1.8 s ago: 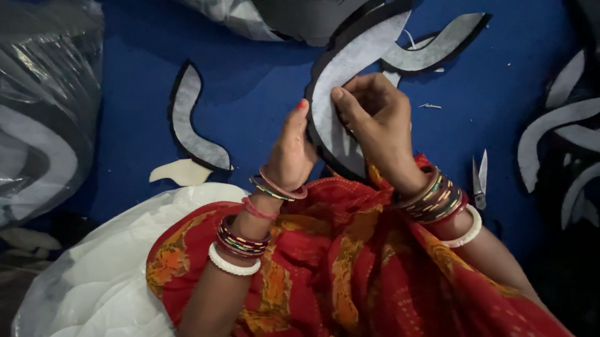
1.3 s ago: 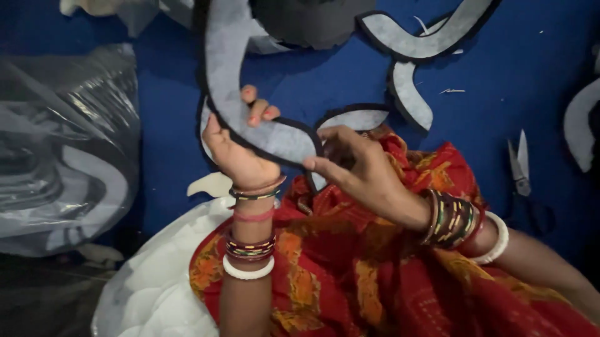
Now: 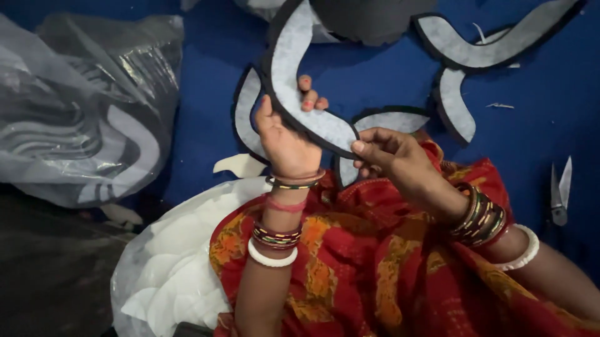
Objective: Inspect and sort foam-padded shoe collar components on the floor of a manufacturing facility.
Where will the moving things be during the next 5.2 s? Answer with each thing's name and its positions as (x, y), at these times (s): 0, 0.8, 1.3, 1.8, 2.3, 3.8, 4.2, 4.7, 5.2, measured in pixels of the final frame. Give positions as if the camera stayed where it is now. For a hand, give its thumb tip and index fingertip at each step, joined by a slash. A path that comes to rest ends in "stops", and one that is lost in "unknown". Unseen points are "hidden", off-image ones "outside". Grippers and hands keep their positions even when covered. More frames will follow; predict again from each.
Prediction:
curved grey and black collar piece: (286, 94) (288, 84) (312, 105) (354, 126) (374, 116) (366, 123) (351, 111) (348, 105) (300, 99)
curved grey and black collar piece: (286, 94) (288, 84) (312, 105) (354, 126) (374, 116) (366, 123) (351, 111) (348, 105) (300, 99)
left hand: (263, 96)/(290, 74) (262, 95)/(300, 84) (283, 102)/(326, 94) (308, 127)/(362, 135) (350, 122)/(384, 142) (342, 114)/(375, 79) (324, 106)/(369, 77) (320, 102)/(363, 90) (279, 89)/(307, 89)
right hand: (358, 145)/(352, 145) (353, 155)/(352, 150) (390, 104)/(384, 70) (436, 85)/(425, 82) (433, 73)/(426, 75) (422, 80)/(429, 52) (436, 76)/(450, 37) (421, 78)/(429, 50) (354, 154)/(351, 153)

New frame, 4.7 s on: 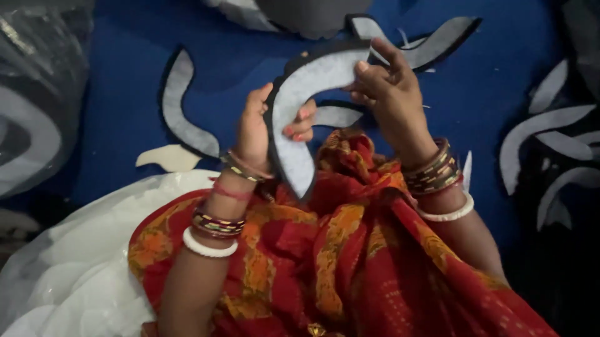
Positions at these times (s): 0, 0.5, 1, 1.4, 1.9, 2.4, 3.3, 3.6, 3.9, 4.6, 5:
curved grey and black collar piece: (295, 92) (245, 81) (237, 78) (245, 57) (227, 102) (218, 64) (184, 56) (170, 53) (50, 142) outside outside
curved grey and black collar piece: (295, 92) (244, 81) (239, 78) (249, 56) (391, 102) (418, 81) (248, 99) (138, 110) (17, 123) outside outside
curved grey and black collar piece: (173, 108) (173, 108) (173, 108) (173, 108) (173, 108) (173, 108) (173, 108) (173, 108) (173, 108) (173, 108) (161, 117)
left hand: (267, 85)/(310, 77) (222, 69)/(252, 72) (215, 68)/(249, 75) (214, 73)/(254, 66) (195, 81)/(235, 77) (193, 73)/(231, 43) (159, 52)/(158, 26) (104, 52)/(105, 32) outside outside outside
right hand: (364, 69)/(370, 45) (301, 142)/(298, 141) (297, 146)/(297, 130) (305, 143)/(322, 99) (432, 133)/(441, 114) (454, 155)/(453, 141) unknown

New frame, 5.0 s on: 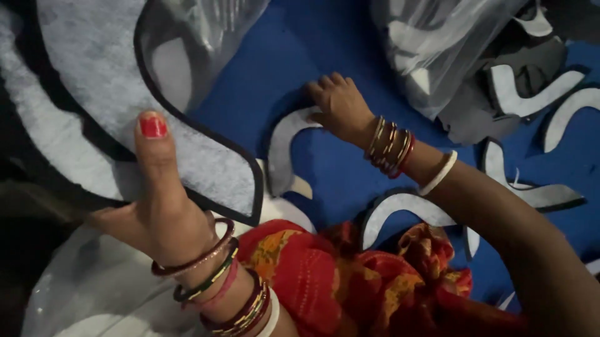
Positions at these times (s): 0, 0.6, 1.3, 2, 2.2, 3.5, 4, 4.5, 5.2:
curved grey and black collar piece: (52, 140) (136, 135) (217, 74) (304, 127) stops
curved grey and black collar piece: (117, 98) (182, 91) (254, 73) (225, 142) (322, 143) (239, 109) (320, 135) (300, 117) (415, 176)
curved grey and black collar piece: (284, 136) (363, 6) (452, 52) (404, 127) (409, 130) (549, 132) outside outside (466, 220)
curved grey and black collar piece: (567, 110) (567, 110) (567, 110) (567, 110) (567, 110) (540, 138) outside outside (465, 219)
left hand: (156, 132)/(91, 116) (207, 143)/(150, 124) (260, 100)/(198, 67) (174, 138)/(238, 107) (284, 121)/(343, 115) (234, 88)/(259, 91) (307, 114)/(334, 140) (291, 103)/(299, 106) (478, 204)/(492, 219)
right hand: (309, 115)/(309, 88) (374, 25)/(379, 18) (453, 86)/(472, 74) (415, 151)/(434, 139) (422, 157)/(443, 141) outside outside outside (515, 225)/(525, 200)

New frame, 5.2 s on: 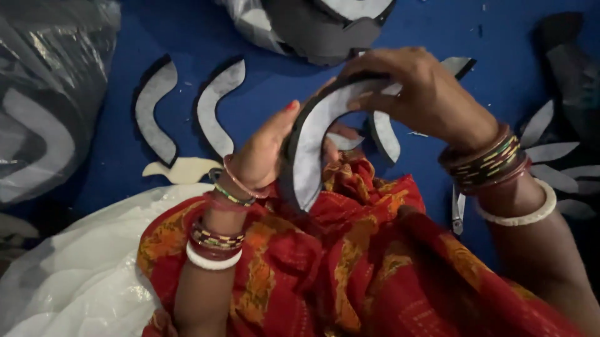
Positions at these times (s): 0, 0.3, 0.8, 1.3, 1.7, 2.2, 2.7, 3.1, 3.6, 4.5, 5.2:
curved grey and black collar piece: (317, 122) (324, 125) (322, 118) (294, 83) (294, 86) (302, 89) (305, 88) (311, 93) (318, 96) (267, 100) (204, 81)
curved grey and black collar piece: (317, 122) (322, 124) (316, 118) (294, 81) (293, 84) (300, 88) (304, 87) (309, 92) (316, 95) (268, 98) (210, 79)
left hand: (297, 103)/(342, 110) (298, 114)/(347, 91) (297, 103)/(332, 74) (258, 89)/(297, 60) (259, 93)/(273, 47) (274, 102)/(281, 47) (279, 106)/(285, 51) (288, 110)/(288, 50) (329, 114)/(291, 57) (251, 96)/(283, 69) (208, 92)/(210, 56)
right hand: (355, 104)/(347, 78) (355, 105)/(338, 68) (337, 107)/(327, 72) (308, 180)/(327, 132) (315, 173)/(328, 128) (318, 172)/(327, 128) (319, 171)/(327, 129) (326, 167)/(324, 129) (343, 160)/(319, 130) (318, 167)/(322, 124) (308, 194)/(306, 174)

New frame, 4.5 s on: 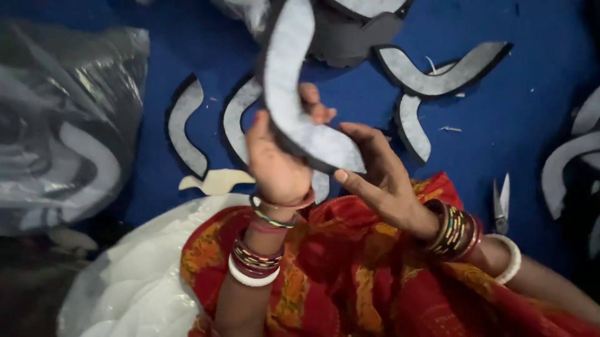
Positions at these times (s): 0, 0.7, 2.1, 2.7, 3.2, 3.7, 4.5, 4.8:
curved grey and black collar piece: (232, 117) (232, 117) (232, 117) (232, 117) (225, 105) (201, 114) (266, 110) (265, 103)
curved grey and black collar piece: (286, 108) (243, 91) (479, 151) (352, 97) hidden hidden outside outside
curved grey and black collar piece: (286, 108) (243, 91) (479, 151) (352, 97) hidden hidden outside outside
curved grey and black collar piece: (436, 84) (436, 84) (436, 84) (436, 84) (436, 84) (436, 84) (434, 82) (432, 67)
left hand: (268, 110)/(298, 78) (227, 108)/(226, 74) (356, 204)/(382, 162) (280, 126)/(305, 98) (223, 117)/(198, 103) (221, 117)/(208, 116) (235, 94)/(282, 79) (232, 91)/(279, 75)
right hand: (339, 174)/(342, 129) (330, 203)/(327, 183) (464, 130)/(446, 103) (376, 146)/(368, 131) unknown

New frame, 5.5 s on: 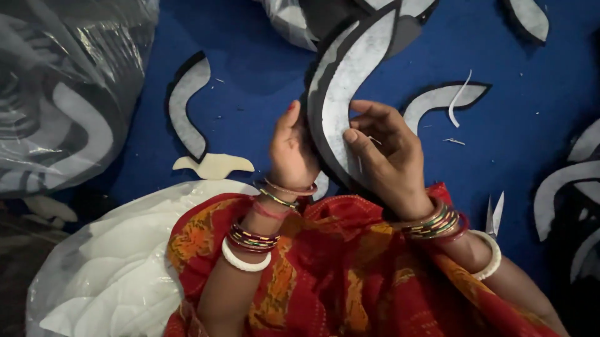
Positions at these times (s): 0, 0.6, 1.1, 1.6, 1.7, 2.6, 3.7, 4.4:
curved grey and black collar piece: (321, 94) (328, 101) (331, 103) (315, 98) (301, 101) (303, 95) (298, 116) (257, 94)
curved grey and black collar piece: (337, 98) (333, 100) (335, 102) (319, 98) (302, 101) (278, 99) (299, 116) (245, 95)
left hand: (288, 105)/(323, 94) (301, 111)/(343, 98) (310, 127)/(337, 119) (291, 109)/(330, 95) (273, 102)/(313, 87) (245, 106)/(258, 125) (248, 84)/(254, 80) (219, 88)/(247, 84)
right hand: (349, 135)/(353, 108) (345, 134)/(349, 105) (343, 134)/(349, 107) (330, 141)/(342, 113) (330, 147)/(347, 122) (336, 194)/(332, 170) (335, 151)/(328, 143) (333, 180)/(326, 137)

